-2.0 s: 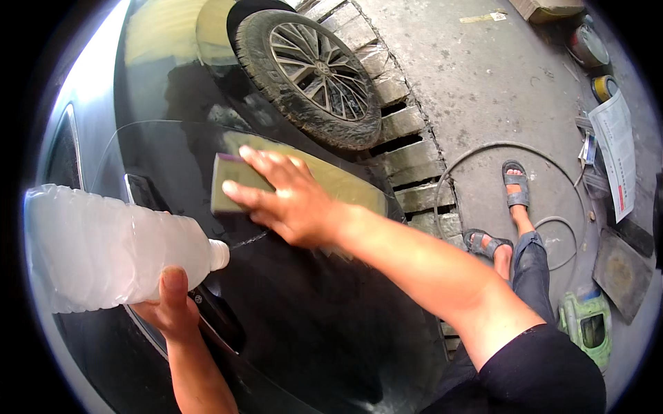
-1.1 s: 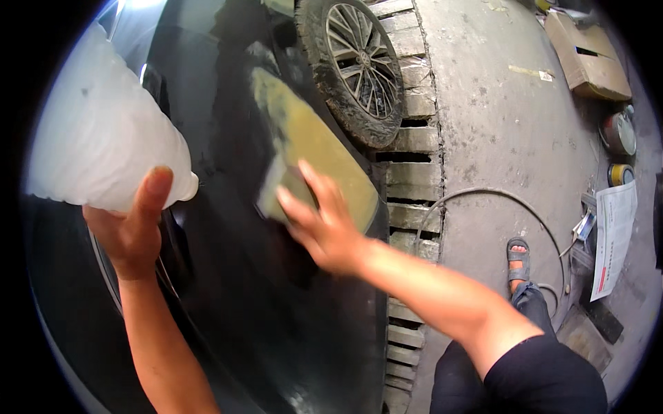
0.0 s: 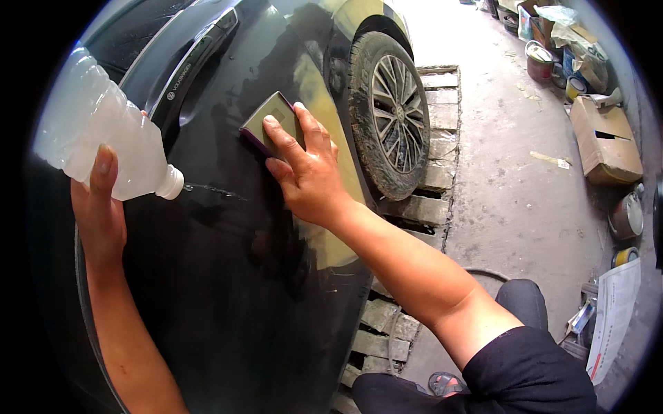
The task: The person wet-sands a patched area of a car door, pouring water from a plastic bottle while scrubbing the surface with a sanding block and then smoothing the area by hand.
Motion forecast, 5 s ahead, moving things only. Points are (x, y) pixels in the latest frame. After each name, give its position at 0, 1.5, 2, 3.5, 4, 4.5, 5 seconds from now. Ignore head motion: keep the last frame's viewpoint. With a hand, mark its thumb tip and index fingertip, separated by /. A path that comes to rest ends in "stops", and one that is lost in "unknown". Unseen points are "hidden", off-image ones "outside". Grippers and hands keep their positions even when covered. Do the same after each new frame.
translucent plastic water bottle: (109, 132) (110, 128) (114, 127) (113, 131) (110, 129) (142, 77) (138, 80)
olive and purple sanding block: (275, 128) (272, 104) (278, 103) (295, 110) (319, 103) (331, 98) (334, 103)
left hand: (108, 150)/(108, 118) (106, 144)/(108, 114) (110, 140)/(113, 114) (107, 147)/(111, 113) (107, 149)/(112, 113) (132, 89)/(143, 74) (131, 82)/(144, 60)
right hand: (277, 167)/(269, 125) (271, 147)/(263, 105) (276, 141)/(271, 100) (289, 141)/(292, 100) (309, 123)/(321, 86) (318, 113)/(333, 81) (318, 122)/(334, 90)

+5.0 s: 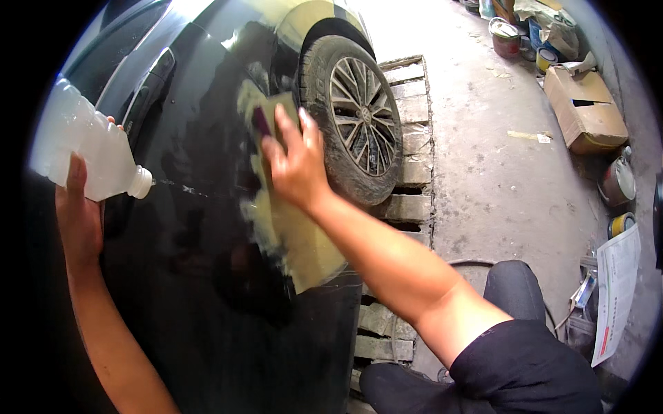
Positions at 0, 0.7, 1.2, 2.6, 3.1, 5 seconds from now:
olive and purple sanding block: (280, 124) (278, 250) (274, 253) (249, 204) (265, 210) (297, 244)
left hand: (76, 154)/(89, 121) (67, 165)/(76, 133) (73, 163)/(77, 133) (74, 167)/(73, 140) (80, 170)/(77, 142) (80, 170)/(79, 136)
right hand: (267, 147)/(277, 110) (278, 278)/(271, 247) (275, 281)/(266, 248) (259, 242)/(243, 206) (266, 244)/(261, 204) (287, 261)/(287, 225)

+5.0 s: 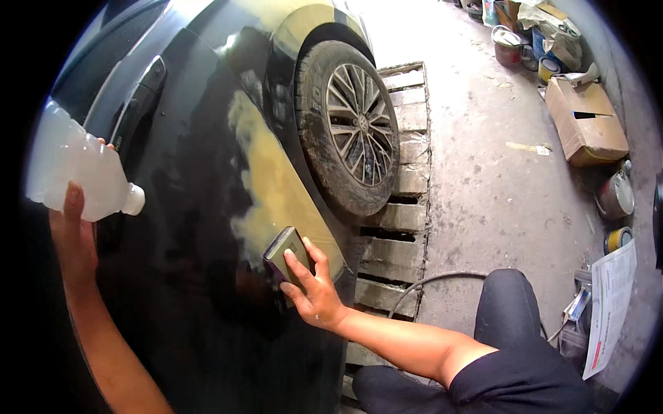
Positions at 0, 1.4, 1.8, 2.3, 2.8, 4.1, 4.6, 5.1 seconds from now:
translucent plastic water bottle: (77, 168) (84, 160) (88, 163) (98, 175) (99, 180) (95, 157) (85, 151) (77, 149)
olive and purple sanding block: (290, 259) (279, 263) (241, 206) (265, 255) (260, 304) (275, 223) (246, 190) (227, 193)
left hand: (76, 185)/(75, 147) (75, 179)/(75, 145) (74, 175)/(78, 143) (88, 166)/(102, 134) (87, 168)/(104, 132) (86, 165)/(85, 130) (89, 166)/(97, 136) (89, 168)/(95, 139)
right hand: (280, 274)/(281, 240) (282, 289)/(274, 261) (252, 257)/(239, 222) (270, 295)/(260, 266) (268, 323)/(255, 303) (274, 261)/(273, 226) (242, 229)/(237, 190) (232, 238)/(223, 196)

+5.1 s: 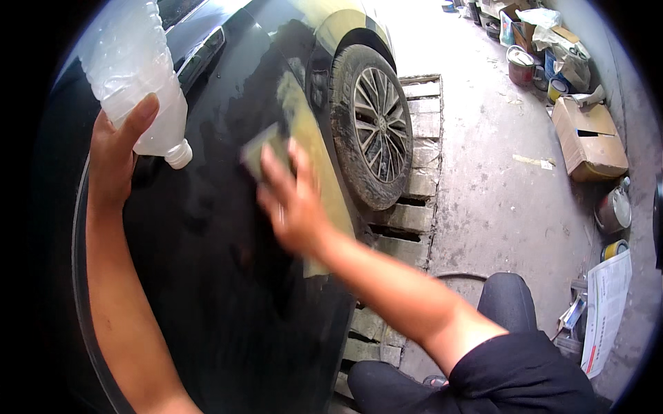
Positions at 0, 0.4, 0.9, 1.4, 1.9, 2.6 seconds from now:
translucent plastic water bottle: (135, 81) (132, 73) (121, 75) (126, 77) (117, 90) (122, 111)
olive and purple sanding block: (269, 156) (287, 96) (287, 68) (283, 77) (284, 118) (308, 160)
left hand: (150, 96)/(151, 80) (146, 93)/(147, 77) (140, 100)/(143, 79) (140, 107)/(138, 84) (132, 111)/(132, 84) (109, 117)/(115, 93)
right hand: (265, 200)/(266, 158) (277, 119)/(289, 85) (276, 95)/(288, 63) (266, 107)/(277, 73) (279, 152)/(289, 113) (299, 188)/(308, 153)

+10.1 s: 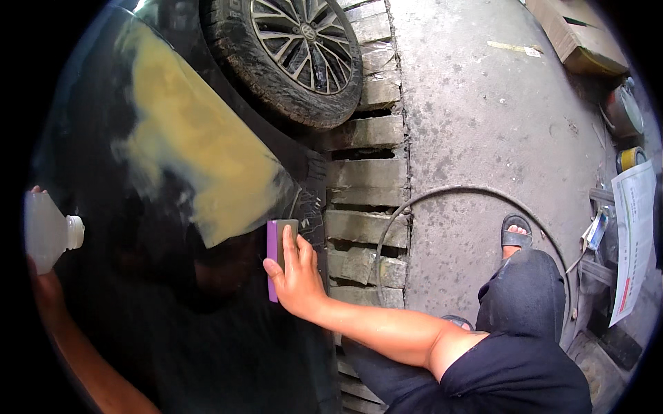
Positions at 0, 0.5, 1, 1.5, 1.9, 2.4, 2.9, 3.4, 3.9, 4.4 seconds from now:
translucent plastic water bottle: hidden hidden (46, 230) (46, 222) (44, 220) (39, 223) (37, 219) (38, 220) (38, 215) (39, 213)
olive and purple sanding block: (283, 257) (295, 198) (247, 211) (224, 226) (218, 199) (197, 185) (200, 276) (178, 245) (185, 176) (206, 220)
right hand: (267, 257)/(292, 220) (282, 197)/(309, 171) (253, 249)/(243, 213) (237, 261)/(221, 228) (228, 238)/(211, 196) (218, 229)/(190, 190) (220, 299)/(189, 285) (200, 272)/(168, 253) (203, 214)/(177, 173) (226, 255)/(199, 226)

